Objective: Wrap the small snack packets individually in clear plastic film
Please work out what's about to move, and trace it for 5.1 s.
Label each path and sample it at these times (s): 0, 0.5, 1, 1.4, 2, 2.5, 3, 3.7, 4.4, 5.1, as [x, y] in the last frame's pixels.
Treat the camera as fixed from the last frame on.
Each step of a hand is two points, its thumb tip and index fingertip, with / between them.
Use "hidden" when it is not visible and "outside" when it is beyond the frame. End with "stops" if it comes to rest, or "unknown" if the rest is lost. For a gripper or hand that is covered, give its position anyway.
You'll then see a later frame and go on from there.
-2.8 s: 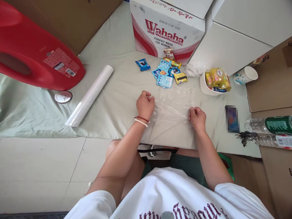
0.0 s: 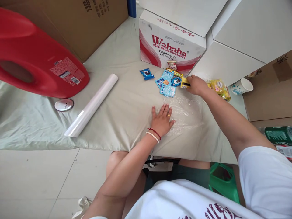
clear plastic film sheet: [185, 117] [185, 118] [184, 120] [182, 121] [180, 122] [181, 123] [180, 120] [181, 114] stops
yellow snack packet with black stripe: [185, 82] [180, 82] [190, 117] [183, 116] [179, 116] [182, 119] [185, 118] [185, 118] [183, 112] [181, 113]
blue cookie packet: [177, 81] [176, 83] [185, 118] [178, 117] [174, 118] [176, 120] [189, 124] [189, 124] [193, 121] [188, 122]
left hand: [175, 120]/[173, 109] [179, 128]/[172, 109] [178, 127]/[171, 106] unknown
right hand: [186, 89]/[186, 82] [183, 90]/[182, 82] [191, 123]/[187, 115] [184, 123]/[180, 113] [180, 122]/[179, 113] [183, 125]/[183, 113] [193, 137]/[188, 136] [196, 114]/[195, 118] [186, 108]/[185, 107] [183, 113]/[184, 113]

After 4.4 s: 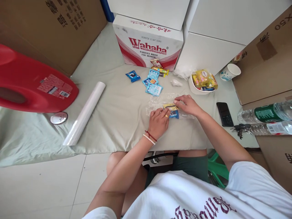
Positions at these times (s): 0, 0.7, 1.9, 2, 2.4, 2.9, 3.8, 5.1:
clear plastic film sheet: [171, 107] [172, 108] [171, 110] [171, 110] [168, 108] [171, 110] [172, 111] [174, 112]
yellow snack packet with black stripe: [170, 107] [170, 109] [168, 85] stops
slim yellow and blue candy packet: [162, 72] [162, 72] [162, 72] [162, 72] [157, 69] [178, 84] [180, 101] [170, 119]
left hand: [167, 118]/[171, 111] [165, 115]/[168, 111] [169, 118]/[172, 115] [170, 117]/[172, 113] [165, 113]/[168, 106] [163, 115]/[169, 107] [167, 125]/[172, 126] [159, 114]/[161, 113]
right hand: [175, 103]/[174, 102] [173, 108]/[174, 108] [177, 97]/[175, 98] [174, 87]/[171, 88] [159, 76]/[160, 74] [177, 88]/[180, 86] [184, 108]/[184, 105] [187, 120]/[188, 120]

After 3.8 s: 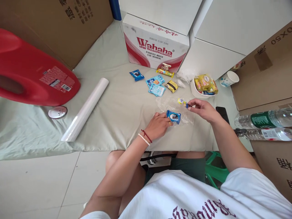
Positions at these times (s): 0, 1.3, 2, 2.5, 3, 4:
slim yellow and blue candy packet: [183, 103] [171, 119] [172, 118] [176, 117] [180, 115] [168, 115]
left hand: [168, 125]/[173, 126] [161, 114]/[163, 113] [158, 108]/[159, 108] [167, 116]/[170, 112] [174, 120]/[178, 117] [161, 111]/[159, 108]
right hand: [186, 109]/[187, 107] [189, 121]/[189, 121] [185, 106]/[183, 104] [172, 111]/[169, 112] [177, 101]/[174, 96] [175, 119]/[168, 113]

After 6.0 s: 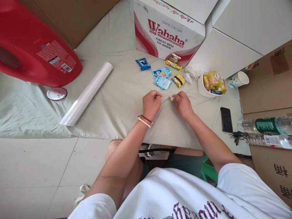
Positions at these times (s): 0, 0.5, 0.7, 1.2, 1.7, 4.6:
clear plastic film sheet: [173, 100] [174, 101] [182, 107] [217, 87] hidden [249, 79]
blue cookie packet: [171, 102] [171, 99] [179, 105] [216, 86] hidden [250, 79]
slim yellow and blue candy packet: [172, 99] [176, 94] [187, 101] [224, 86] hidden [250, 76]
white paper bowl of wrapped snacks: [211, 84] [211, 84] [211, 84] [211, 84] [211, 84] [239, 78]
left hand: [158, 97]/[162, 97] [173, 104]/[169, 102] [176, 111]/[176, 103] [173, 112]/[175, 103] [171, 112]/[175, 109] [170, 111]/[173, 111]
right hand: [174, 97]/[171, 99] [178, 96]/[175, 94] [185, 103]/[186, 99] [220, 87]/[224, 85] unknown

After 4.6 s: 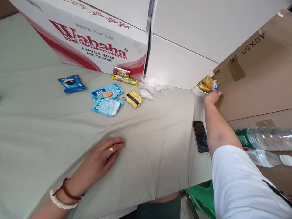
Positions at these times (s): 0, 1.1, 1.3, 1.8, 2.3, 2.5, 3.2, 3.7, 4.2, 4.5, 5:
white paper bowl of wrapped snacks: [205, 87] [201, 92] stops
crumpled clear plastic film: [146, 94] [143, 103] [127, 135] [124, 153] [117, 154] [119, 151] [120, 148] [127, 143] [128, 150] [118, 146] [125, 139]
left hand: [119, 151]/[126, 147] [105, 143]/[101, 143] [108, 146]/[113, 126] [112, 145]/[114, 139] [113, 144]/[108, 142] [116, 149]/[105, 144] [115, 155]/[111, 149] [97, 129]/[89, 135] [103, 135]/[98, 138] [109, 145]/[111, 135] [109, 140]/[104, 144]
right hand: [209, 90]/[207, 88] [147, 108]/[150, 109] [131, 142]/[139, 137] [133, 160]/[138, 153] [138, 152]/[141, 151] [127, 152]/[140, 134] [126, 144]/[136, 137] [157, 141]/[164, 138] [172, 135]/[175, 132] [131, 142]/[130, 138] [147, 141]/[146, 138]

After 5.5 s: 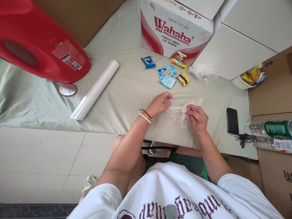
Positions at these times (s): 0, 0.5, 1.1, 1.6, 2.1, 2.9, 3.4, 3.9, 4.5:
crumpled clear plastic film: [181, 112] [183, 104] [180, 109] [181, 111] [183, 108] [179, 107] [178, 106] [175, 101] [174, 101]
left hand: [169, 105]/[172, 100] [174, 105]/[176, 104] [175, 106]/[173, 110] [183, 113]/[179, 113] [181, 106]/[178, 111] [172, 105]/[173, 108] [162, 94]/[162, 95] [162, 94]/[162, 98] [157, 95]/[160, 94]
right hand: [188, 113]/[185, 115] [192, 111]/[190, 110] [184, 107]/[184, 107] [186, 109]/[185, 109] [189, 109]/[189, 109] [187, 107]/[187, 107] [196, 108]/[196, 107] [196, 99]/[196, 101] [185, 100]/[185, 101]

